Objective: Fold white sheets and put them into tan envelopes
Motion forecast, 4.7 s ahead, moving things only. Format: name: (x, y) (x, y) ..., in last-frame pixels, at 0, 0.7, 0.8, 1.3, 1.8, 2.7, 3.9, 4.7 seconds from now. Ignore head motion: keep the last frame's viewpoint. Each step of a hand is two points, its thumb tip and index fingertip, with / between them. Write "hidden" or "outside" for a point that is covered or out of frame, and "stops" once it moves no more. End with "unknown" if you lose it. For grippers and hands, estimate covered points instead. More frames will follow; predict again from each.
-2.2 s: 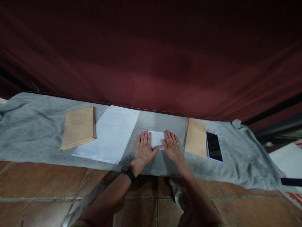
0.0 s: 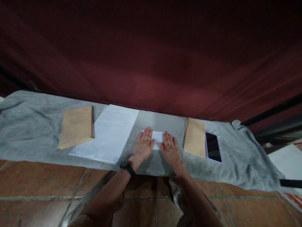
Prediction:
left hand: (153, 141)/(151, 131) (151, 144)/(149, 133) (153, 149)/(156, 138) (153, 147)/(150, 135) (156, 149)/(156, 137) (144, 149)/(153, 144) (145, 140)/(143, 128) (154, 148)/(158, 136)
right hand: (161, 144)/(163, 134) (161, 146)/(164, 135) (157, 149)/(158, 138) (160, 147)/(163, 137) (161, 147)/(162, 136) (170, 145)/(163, 136) (165, 140)/(164, 142) (155, 146)/(156, 136)

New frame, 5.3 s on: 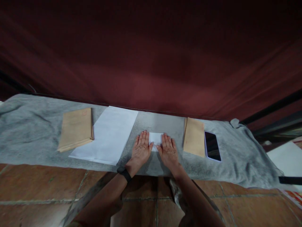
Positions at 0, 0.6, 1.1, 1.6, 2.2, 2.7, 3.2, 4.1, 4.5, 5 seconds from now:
left hand: (151, 144)/(149, 133) (156, 150)/(157, 139) (151, 150)/(149, 139) (152, 148)/(154, 137) (151, 142)/(147, 132) (150, 143)/(143, 133) (158, 155)/(159, 144) (154, 158)/(151, 143) (153, 156)/(150, 143) (143, 142)/(143, 130)
right hand: (158, 147)/(162, 136) (161, 147)/(163, 137) (164, 146)/(165, 137) (155, 145)/(155, 137) (158, 144)/(160, 134) (162, 146)/(165, 136) (164, 146)/(166, 137) (163, 140)/(161, 132) (165, 138)/(161, 135) (165, 144)/(161, 144)

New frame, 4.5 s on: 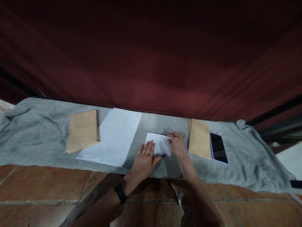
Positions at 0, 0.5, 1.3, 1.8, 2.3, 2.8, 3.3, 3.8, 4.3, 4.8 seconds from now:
left hand: (159, 157)/(155, 144) (149, 144)/(149, 132) (165, 156)/(165, 144) (161, 151)/(162, 140) (159, 147)/(155, 136) (163, 148)/(161, 137) (174, 165)/(176, 151) (175, 173)/(176, 159) (160, 150)/(161, 139) (158, 147)/(153, 135)
right hand: (170, 139)/(166, 137) (170, 145)/(166, 146) (173, 154)/(168, 154) (161, 145)/(160, 138) (164, 147)/(166, 138) (173, 144)/(171, 137) (173, 143)/(168, 140) (169, 145)/(169, 137) (162, 148)/(162, 139) (165, 149)/(168, 138)

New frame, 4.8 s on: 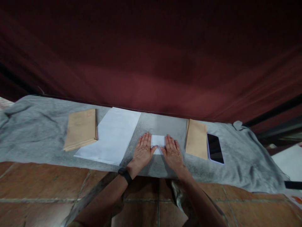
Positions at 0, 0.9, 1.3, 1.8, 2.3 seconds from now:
left hand: (155, 147)/(151, 135) (172, 161)/(171, 148) (173, 167)/(172, 152) (174, 171)/(172, 154) (174, 173)/(170, 156)
right hand: (162, 149)/(166, 138) (173, 147)/(168, 140) (173, 147)/(168, 140) (166, 146)/(165, 137) (166, 146)/(165, 137)

